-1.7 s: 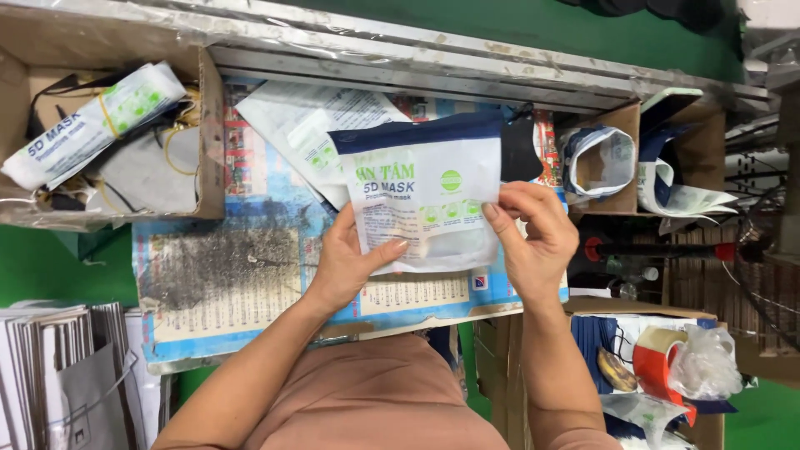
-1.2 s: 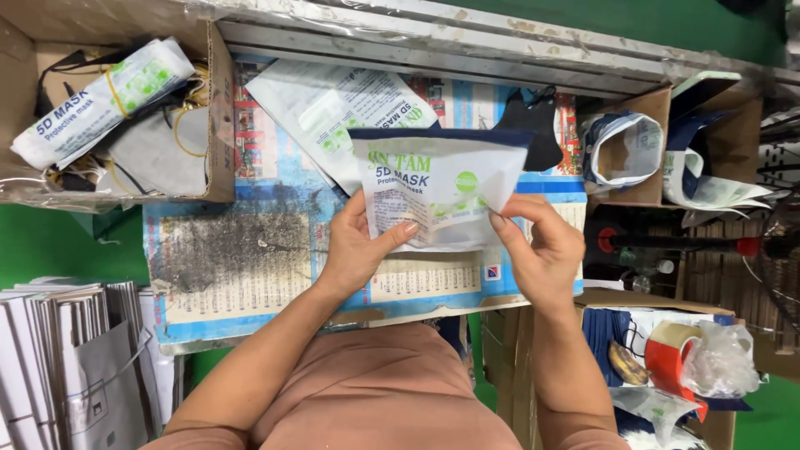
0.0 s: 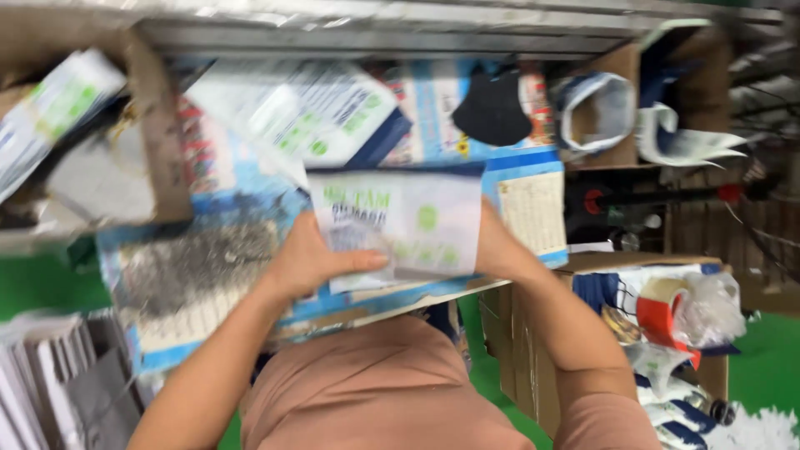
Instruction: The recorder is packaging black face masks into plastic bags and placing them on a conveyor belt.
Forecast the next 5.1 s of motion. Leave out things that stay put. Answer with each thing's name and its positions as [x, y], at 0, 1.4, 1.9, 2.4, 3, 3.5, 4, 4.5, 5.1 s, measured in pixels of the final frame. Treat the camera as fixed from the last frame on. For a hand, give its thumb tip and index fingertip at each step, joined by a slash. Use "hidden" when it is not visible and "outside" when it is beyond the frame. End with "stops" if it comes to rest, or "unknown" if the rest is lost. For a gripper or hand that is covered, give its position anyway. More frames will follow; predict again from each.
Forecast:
white and blue mask pouch with snack inside: [398, 225] [370, 199] [344, 195] [253, 151] [31, 71] outside stops
stack of black face masks: hidden hidden outside outside outside outside outside [384, 132] [368, 233]
left hand: [383, 260]/[382, 230] [348, 229]/[348, 197] [271, 217]/[320, 178] [148, 190]/[163, 142] [27, 96]/outside [394, 297]/[403, 228] unknown
right hand: [424, 245]/[420, 209] [494, 214]/[488, 187] unknown

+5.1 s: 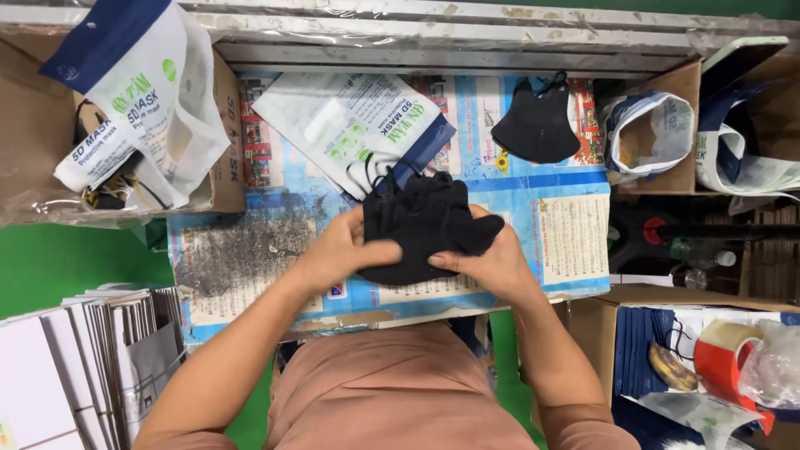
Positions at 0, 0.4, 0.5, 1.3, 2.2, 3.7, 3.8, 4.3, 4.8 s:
stack of black face masks: [425, 229] [421, 243] [493, 292] [445, 284] [508, 186] [523, 291] [493, 294] hidden hidden
white and blue mask pouch: [352, 127] [352, 127] [352, 127] [352, 127] [356, 127] [437, 164] [444, 207] [462, 294] [463, 330]
left hand: [397, 248]/[403, 215] [402, 263]/[409, 226] [377, 251]/[406, 238] [425, 282]/[445, 253] [409, 187]/[412, 175] [458, 256]/[455, 232] [464, 275]/[467, 254] [517, 346]/[525, 284] [501, 334]/[474, 324]
right hand: [434, 261]/[439, 217] [446, 291]/[445, 240] [471, 310]/[462, 250] [451, 266]/[451, 239] [478, 190]/[469, 179] [468, 259]/[471, 246] [463, 274]/[470, 261] [487, 316]/[487, 291] [480, 329]/[476, 308]

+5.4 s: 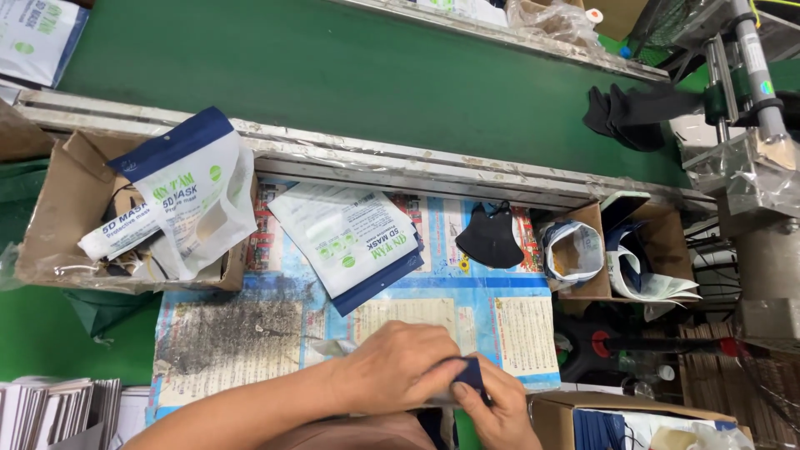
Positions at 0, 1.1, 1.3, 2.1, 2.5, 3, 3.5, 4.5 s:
white and blue mask pouch: [419, 373] [180, 66] hidden hidden hidden hidden hidden hidden
stack of black face masks: [625, 116] [625, 116] [625, 116] [625, 116] [625, 116] [555, 76] [407, 245] [420, 331]
white and blue mask pouch: [348, 241] [348, 241] [348, 241] [373, 233] [365, 235] [356, 235] stops
left hand: [459, 373]/[448, 366] [95, 121]/[126, 106] [346, 227]/[343, 206] [383, 296]/[373, 238] [386, 285]/[367, 235] [390, 284]/[366, 232] [390, 287]/[369, 247] [393, 363]/[398, 346]

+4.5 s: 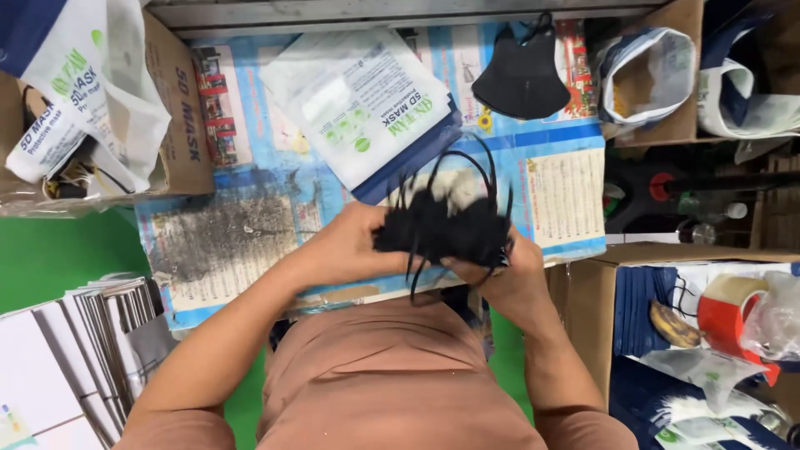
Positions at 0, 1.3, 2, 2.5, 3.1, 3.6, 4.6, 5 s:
stack of black face masks: [444, 231] [522, 171] [501, 182] [495, 184] [471, 208] [484, 271] hidden hidden
white and blue mask pouch: [362, 110] [364, 104] [359, 104] [373, 123] [397, 128] [419, 148] [463, 277] [446, 281]
left hand: [416, 266]/[423, 241] [403, 182]/[402, 173] [400, 177]/[407, 163] [400, 203]/[407, 188] [410, 176]/[409, 169] [447, 230]/[440, 203] [473, 285]/[456, 279] [489, 298]/[488, 281]
right hand: [446, 261]/[463, 216] [481, 181]/[479, 165] [462, 195]/[467, 186] [464, 199]/[460, 191] [446, 202]/[451, 184] [465, 226]/[475, 205] [503, 279]/[516, 252] [481, 283]/[485, 268]

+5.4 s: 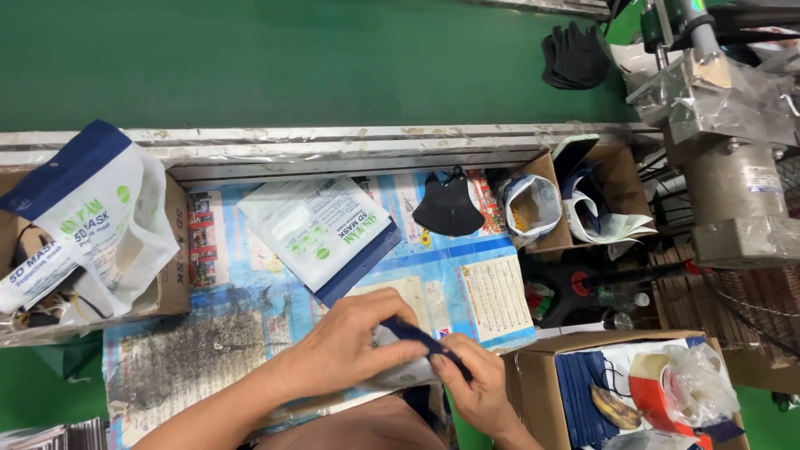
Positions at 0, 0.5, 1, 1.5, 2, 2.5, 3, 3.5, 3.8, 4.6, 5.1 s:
white and blue mask pouch: [400, 356] [400, 347] [405, 360] outside hidden hidden hidden hidden hidden hidden hidden
stack of black face masks: [575, 56] [575, 56] [575, 56] [575, 56] [575, 56] [575, 56] [486, 28] [412, 140] [396, 250] [419, 267] [397, 258]
left hand: [416, 341]/[407, 328] [399, 323]/[387, 317] [420, 354]/[407, 342] outside [407, 290]/[412, 285] [414, 290]/[413, 288] [414, 287]/[413, 283] [399, 274]/[395, 248] [382, 272]/[375, 254] [446, 354]/[455, 294] [413, 376]/[419, 306]
right hand: [434, 359]/[434, 354] [443, 358]/[444, 355] [431, 348]/[427, 339] [487, 295]/[488, 290] [389, 222]/[387, 199] [373, 98]/[383, 60] [484, 66]/[495, 48] [447, 168]/[451, 173] [418, 289]/[425, 236] [442, 278]/[438, 255] [416, 284]/[418, 253]

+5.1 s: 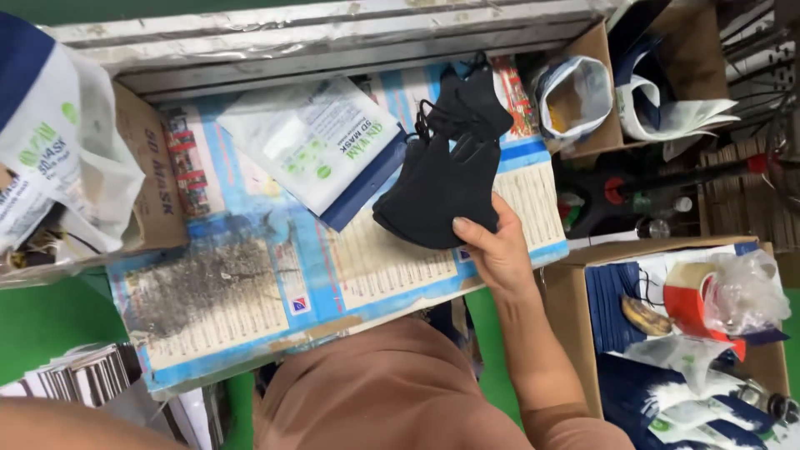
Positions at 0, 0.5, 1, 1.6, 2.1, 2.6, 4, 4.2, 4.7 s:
stack of black face masks: [440, 190] [479, 233] [436, 272] [444, 289] [477, 198] [451, 230] hidden hidden hidden
white and blue mask pouch: [319, 148] [319, 148] [319, 148] [319, 148] [347, 142] [346, 139] [383, 222] [424, 246] [423, 313]
left hand: [459, 336]/[469, 256] [424, 332]/[431, 241] [412, 287]/[423, 259] [431, 279]/[443, 263] [375, 209]/[377, 197] [380, 204]/[382, 185] [436, 284]/[431, 261] [470, 300]/[471, 258] [453, 301]/[458, 283]
right hand: [459, 219]/[462, 183] [487, 264]/[500, 224] [424, 285]/[426, 257] [431, 280]/[413, 237] [452, 222]/[459, 214] [440, 237]/[451, 206] [443, 278]/[440, 251] [470, 266]/[470, 241] [446, 288]/[446, 279]

